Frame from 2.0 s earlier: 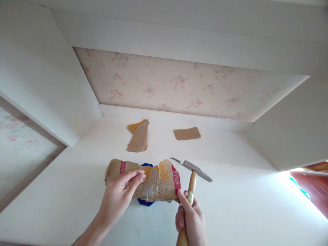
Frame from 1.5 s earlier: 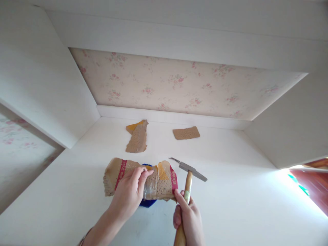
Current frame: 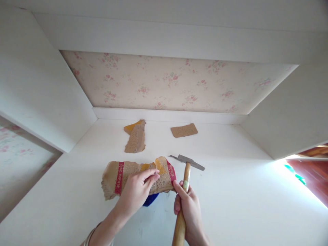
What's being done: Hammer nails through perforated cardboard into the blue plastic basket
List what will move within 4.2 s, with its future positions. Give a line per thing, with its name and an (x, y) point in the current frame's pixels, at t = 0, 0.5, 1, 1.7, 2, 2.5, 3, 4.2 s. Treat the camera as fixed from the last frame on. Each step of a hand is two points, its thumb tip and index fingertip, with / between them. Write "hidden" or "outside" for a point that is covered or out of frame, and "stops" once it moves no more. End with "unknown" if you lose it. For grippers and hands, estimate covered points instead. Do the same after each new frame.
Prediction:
wooden-handled hammer: (186, 186) (186, 184) (187, 183) (191, 182) (190, 181) (180, 190) (180, 193) (182, 189)
left hand: (158, 175)/(161, 173) (159, 174)/(161, 176) (160, 174)/(163, 176) (161, 175)/(163, 176) (162, 175)/(164, 178) (161, 174)/(161, 182) (161, 176)/(163, 181) (162, 176)/(163, 179)
right hand: (177, 178)/(178, 190) (179, 174)/(180, 184) (179, 173)/(180, 183) (184, 176)/(185, 189) (185, 190)/(187, 203) (176, 207)/(180, 216) (179, 208)/(182, 219) (181, 205)/(189, 219)

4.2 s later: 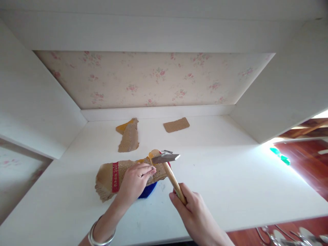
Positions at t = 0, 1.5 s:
left hand: (155, 169)/(156, 173) (158, 177)/(155, 165)
right hand: (172, 193)/(180, 205) (176, 193)/(188, 204)

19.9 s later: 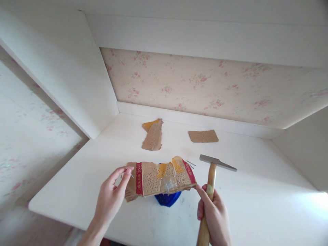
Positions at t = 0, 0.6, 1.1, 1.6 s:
left hand: (128, 172)/(130, 168) (154, 178)/(156, 178) (155, 180)/(157, 182) (155, 181)/(157, 181)

